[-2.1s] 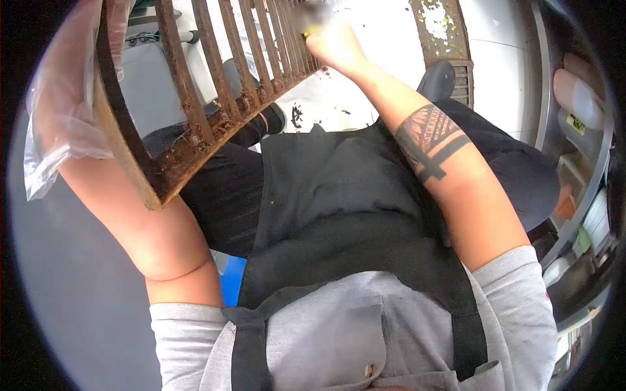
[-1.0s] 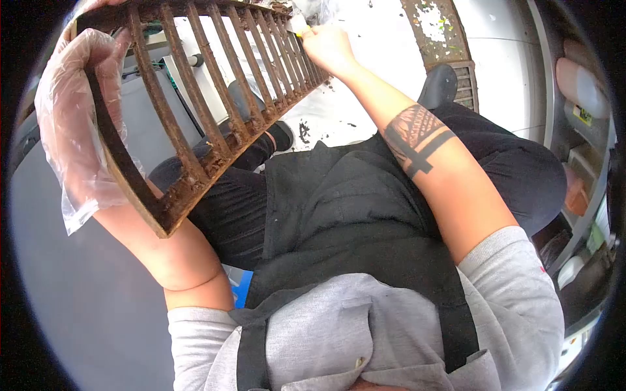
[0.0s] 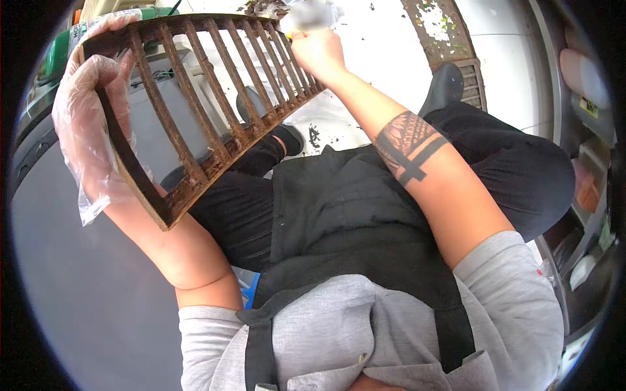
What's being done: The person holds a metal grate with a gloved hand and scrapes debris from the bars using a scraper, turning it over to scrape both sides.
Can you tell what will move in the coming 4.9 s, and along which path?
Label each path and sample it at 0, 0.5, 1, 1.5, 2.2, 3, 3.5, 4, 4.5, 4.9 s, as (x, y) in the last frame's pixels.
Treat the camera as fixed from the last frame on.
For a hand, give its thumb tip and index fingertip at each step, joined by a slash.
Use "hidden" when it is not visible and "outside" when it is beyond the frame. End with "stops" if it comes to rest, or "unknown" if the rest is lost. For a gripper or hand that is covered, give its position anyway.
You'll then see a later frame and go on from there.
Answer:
rusty metal grate: (225, 78) (219, 82) (218, 82) (217, 80) (223, 76) (222, 86) (221, 89) (212, 80) stops
yellow-handled scraper: (292, 34) (309, 34) (300, 35) (296, 37) (297, 32) (330, 85) (321, 69) (319, 60) (302, 34) (308, 43)
left hand: (104, 67)/(112, 21) (99, 70)/(110, 26) (99, 69)/(111, 24) (100, 59)/(114, 16) (104, 61)/(117, 15) (112, 61)/(115, 77) (110, 66)/(124, 72) (103, 71)/(121, 55) (105, 57)/(121, 62) (105, 57)/(115, 74)
right hand: (294, 35)/(297, 43) (318, 30)/(307, 41) (298, 37)/(305, 43) (298, 42)/(299, 44) (300, 35)/(298, 30) (333, 92)/(340, 95) (324, 78)/(330, 81) (320, 61)/(328, 68) (304, 41)/(308, 50) (311, 45)/(316, 56)

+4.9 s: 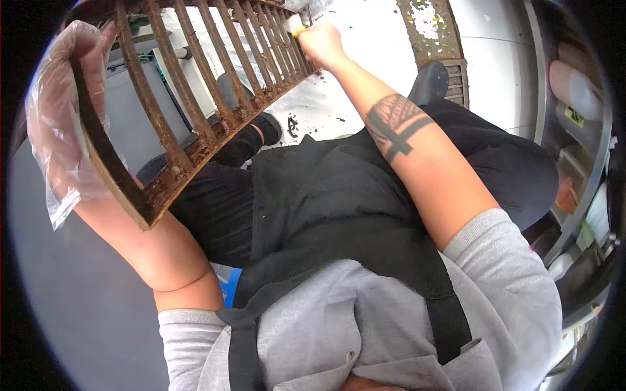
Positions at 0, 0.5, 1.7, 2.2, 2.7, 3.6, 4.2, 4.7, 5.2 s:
rusty metal grate: (205, 59) (219, 49) (202, 56) (200, 56) (205, 53) (210, 50) (214, 49) (214, 49) (204, 46)
yellow-handled scraper: (297, 30) (296, 27) (311, 61) (311, 64) (297, 29) (310, 15) (295, 20) (322, 64) (317, 62)
left hand: (87, 29)/(95, 50) (90, 38)/(103, 39) (90, 44)/(92, 38) (87, 41)/(94, 30) (80, 42)/(92, 24) unknown
right hand: (300, 32)/(304, 44) (298, 22)/(291, 30) (312, 69)/(319, 71) (310, 61)/(318, 71) (297, 40)/(304, 43) (310, 17)/(312, 26) (294, 20)/(292, 32) (325, 64)/(332, 74) (319, 61)/(321, 67)

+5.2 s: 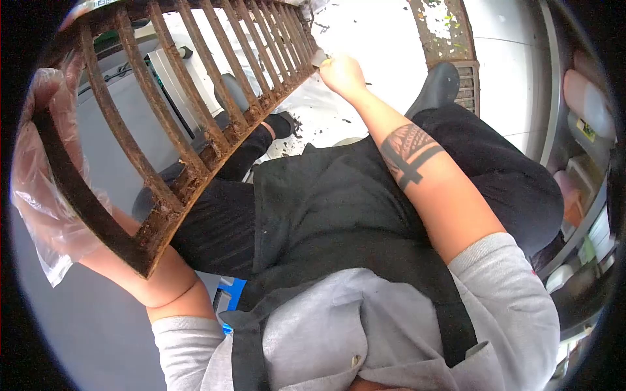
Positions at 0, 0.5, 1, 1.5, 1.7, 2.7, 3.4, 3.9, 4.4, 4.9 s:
rusty metal grate: (191, 78) (196, 70) (206, 60) (209, 48) (209, 47) (203, 56) (201, 59) (203, 59) (205, 58) (200, 62)
yellow-handled scraper: (324, 62) (311, 32) (306, 24) (310, 11) (322, 16) (336, 47) (331, 42) (323, 44) (328, 37) (333, 63)
left hand: (52, 78)/(75, 60) (46, 99)/(65, 80) unknown
right hand: (325, 62)/(328, 67) (308, 35)/(312, 40) (311, 25)/(316, 32) (311, 11)/(314, 21) (322, 21)/(329, 29) (338, 48)/(342, 51) (333, 43)/(335, 43) (327, 47)/(331, 46) (331, 42)/(332, 43) (337, 65)/(337, 68)

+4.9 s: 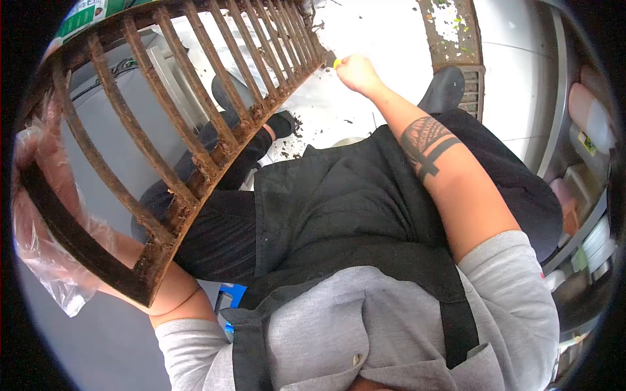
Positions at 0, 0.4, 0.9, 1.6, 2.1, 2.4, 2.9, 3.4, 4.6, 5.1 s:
rusty metal grate: (190, 83) (189, 79) (196, 72) (195, 82) (181, 73) (183, 77) (164, 96) (150, 129) (184, 86) (189, 85)
yellow-handled scraper: (335, 64) (338, 61) (333, 60) (315, 19) (318, 26) (310, 8) (320, 7) hidden (335, 26) (325, 45)
right hand: (339, 66)/(340, 68) (343, 63)/(343, 67) (337, 60)/(336, 61) (318, 28)/(320, 31) (318, 29)/(321, 31) (314, 9)/(315, 12) (327, 5)/(320, 9) outside (341, 28)/(338, 35) (337, 46)/(334, 46)

